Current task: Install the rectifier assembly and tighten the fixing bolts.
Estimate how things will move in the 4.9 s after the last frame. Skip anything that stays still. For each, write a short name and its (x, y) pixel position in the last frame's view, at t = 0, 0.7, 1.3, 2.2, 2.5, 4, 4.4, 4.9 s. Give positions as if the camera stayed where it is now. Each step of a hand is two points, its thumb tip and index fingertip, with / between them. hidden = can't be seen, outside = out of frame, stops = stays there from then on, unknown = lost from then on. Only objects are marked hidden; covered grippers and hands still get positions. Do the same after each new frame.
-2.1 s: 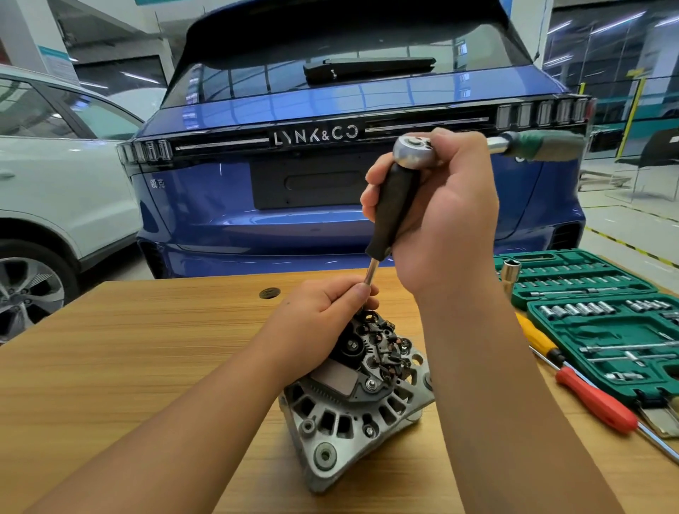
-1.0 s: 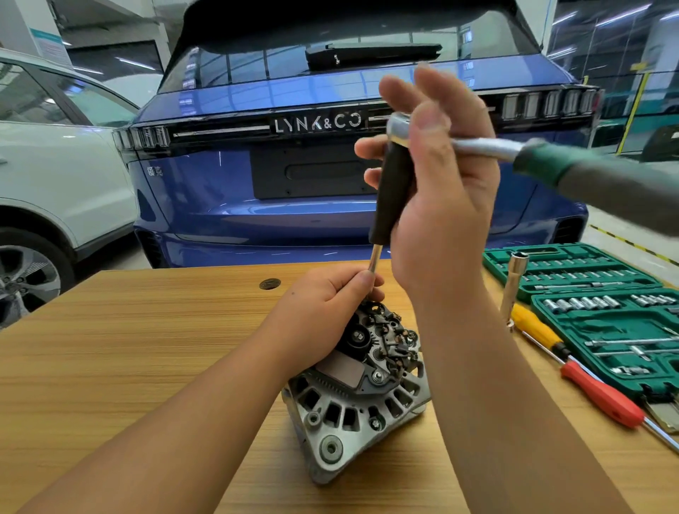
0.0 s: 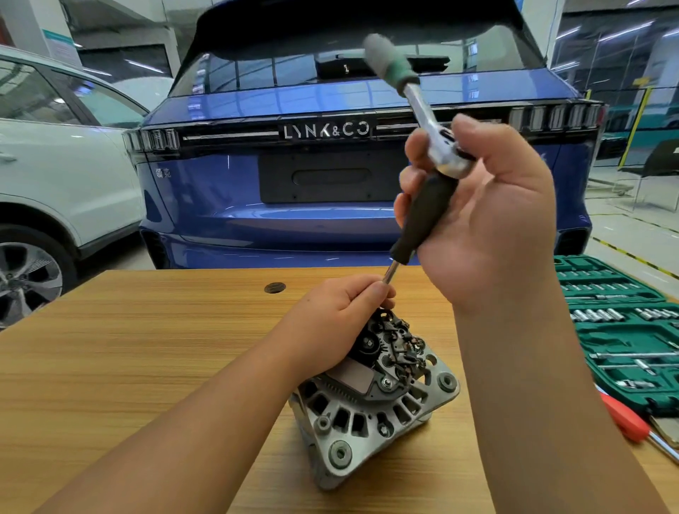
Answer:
green-handled ratchet wrench with black extension: (422, 111) (448, 199) (424, 113) (400, 193) (389, 128) (458, 209) (397, 174) (421, 118)
left hand: (383, 277)/(401, 295) (392, 287)/(407, 306) (384, 279)/(399, 300) (384, 282)/(393, 295) (390, 277)/(406, 298) (368, 276)/(391, 298) (366, 256)/(395, 292) (369, 261)/(403, 293)
right hand: (442, 141)/(426, 140) (444, 141)/(402, 126) (464, 134)/(421, 128) (415, 172)/(373, 131) (413, 137)/(398, 137) (403, 162)/(398, 140) (407, 157)/(389, 117) (430, 136)/(413, 177)

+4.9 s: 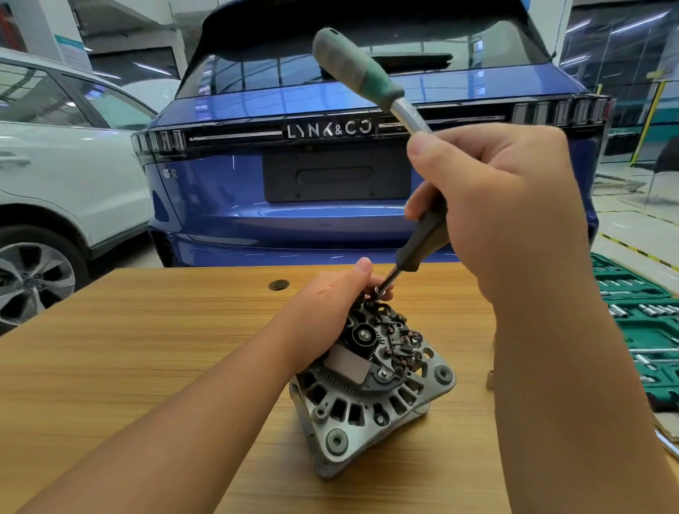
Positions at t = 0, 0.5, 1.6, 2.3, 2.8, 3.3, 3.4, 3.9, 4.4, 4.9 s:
green-handled ratchet wrench with black extension: (410, 117) (452, 120) (352, 176) (499, 130) (427, 193) (384, 192) (377, 192) (445, 136) (485, 149) (531, 180)
left hand: (366, 256)/(399, 287) (376, 262)/(398, 295) (383, 262)/(396, 294) (381, 267)/(393, 297) (379, 271)/(389, 309) (372, 275)/(380, 299) (379, 264)/(391, 295) (349, 243)/(389, 289) (384, 267)/(393, 295) (382, 260)/(390, 299)
right hand: (418, 133)/(403, 174) (433, 145)/(423, 133) (356, 171)/(338, 151) (421, 150)/(440, 132) (380, 173)/(383, 161) (378, 192)/(346, 134) (369, 192)/(347, 171) (421, 127)/(409, 138) (420, 169)/(459, 150) (422, 172)/(440, 148)

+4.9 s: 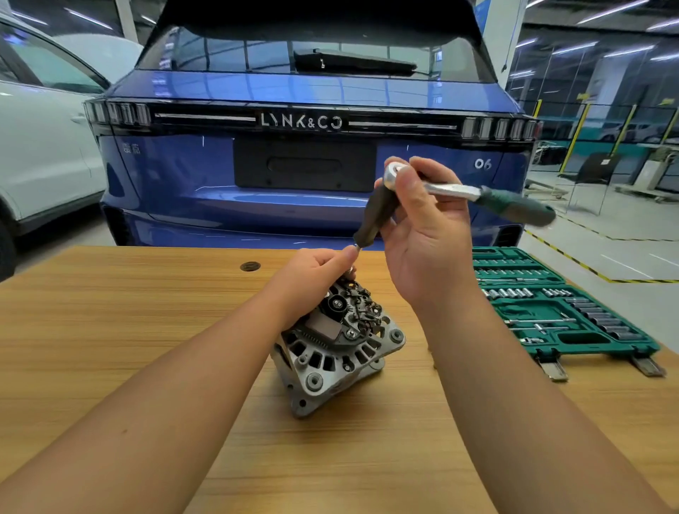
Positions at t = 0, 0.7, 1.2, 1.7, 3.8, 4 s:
green-handled ratchet wrench with black extension: (463, 192) (395, 218) (357, 133) (411, 159) (356, 153) (388, 146)
silver alternator with rectifier assembly: (335, 341) (332, 341) (331, 341) (324, 362) (330, 365) (329, 366)
left hand: (355, 243)/(359, 276) (345, 237)/(359, 275) (338, 244)/(358, 279) (359, 286)/(359, 293) (354, 266)/(362, 288) (358, 275)/(359, 296)
right hand: (392, 179)/(406, 164) (365, 201)/(343, 173) (335, 150)/(376, 199) (365, 142)/(331, 153) (339, 157)/(336, 184) (330, 175)/(325, 192)

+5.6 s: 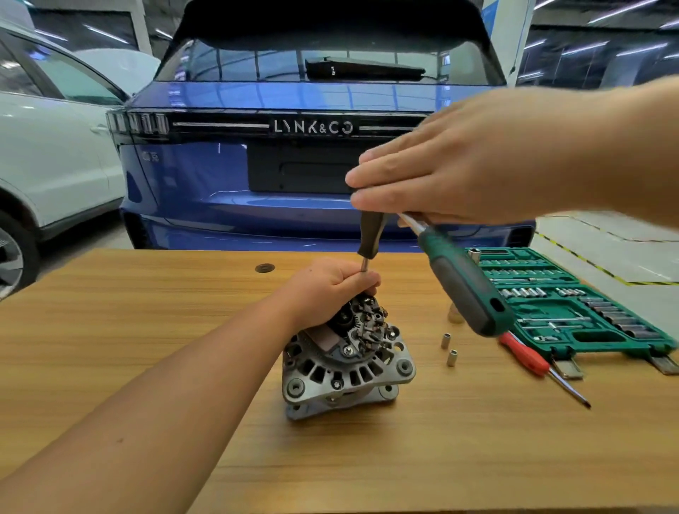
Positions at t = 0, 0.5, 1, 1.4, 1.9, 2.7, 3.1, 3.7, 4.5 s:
green-handled ratchet wrench with black extension: (414, 225) (400, 176) (388, 134) (339, 213) (369, 133) (309, 202) (365, 132) (350, 135) (394, 176)
left hand: (375, 269)/(376, 294) (375, 272)/(374, 295) (372, 266)/(375, 289) (367, 265)/(370, 293) (369, 261)/(376, 288) (369, 259)/(373, 290) (369, 259)/(374, 291) (371, 261)/(377, 291) (367, 255)/(375, 291)

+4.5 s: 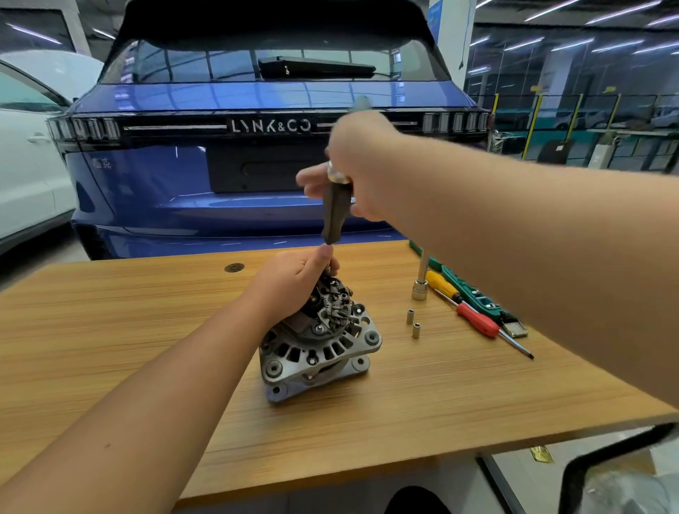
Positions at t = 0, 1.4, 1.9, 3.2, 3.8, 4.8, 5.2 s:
green-handled ratchet wrench with black extension: (343, 164) (357, 222) (302, 185) (311, 211) (309, 145) (400, 168) (362, 200)
left hand: (328, 240)/(339, 273) (329, 247)/(337, 280) (326, 238)/(338, 273) (319, 253)/(326, 267) (330, 252)/(344, 266) (328, 243)/(340, 273) (325, 240)/(340, 269)
right hand: (322, 142)/(314, 159) (331, 197)/(316, 187) (310, 191)/(347, 186) (301, 204)/(272, 168) (289, 168)/(321, 195) (332, 170)/(343, 153) (332, 186)/(329, 162)

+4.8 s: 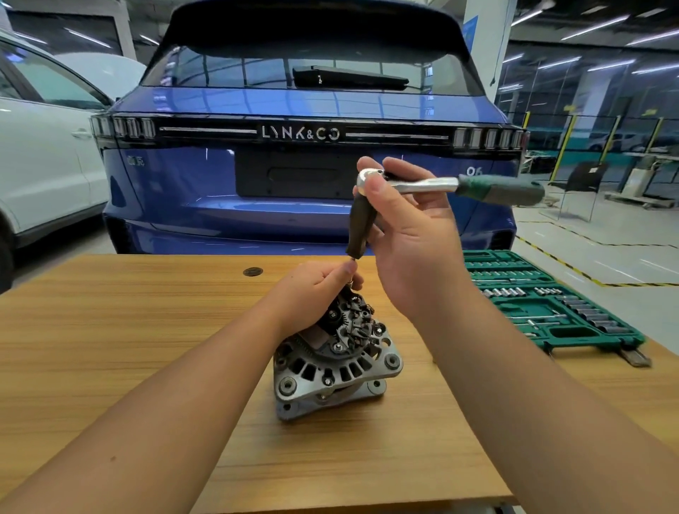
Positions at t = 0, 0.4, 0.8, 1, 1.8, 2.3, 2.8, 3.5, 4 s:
green-handled ratchet wrench with black extension: (440, 185) (396, 217) (429, 247) (410, 240) (433, 239) (420, 234) (428, 225) (446, 217) (436, 223)
left hand: (353, 257)/(363, 289) (351, 254)/(363, 285) (359, 258)/(370, 285) (358, 256)/(368, 285) (360, 265)/(363, 292) stops
right hand: (367, 183)/(380, 166) (366, 200)/(364, 175) (408, 258)/(409, 245) (418, 252)/(407, 229) (387, 223)/(362, 230) (412, 205)/(356, 189) (375, 190)/(364, 206) (397, 191)/(376, 211) (375, 201)/(355, 174)

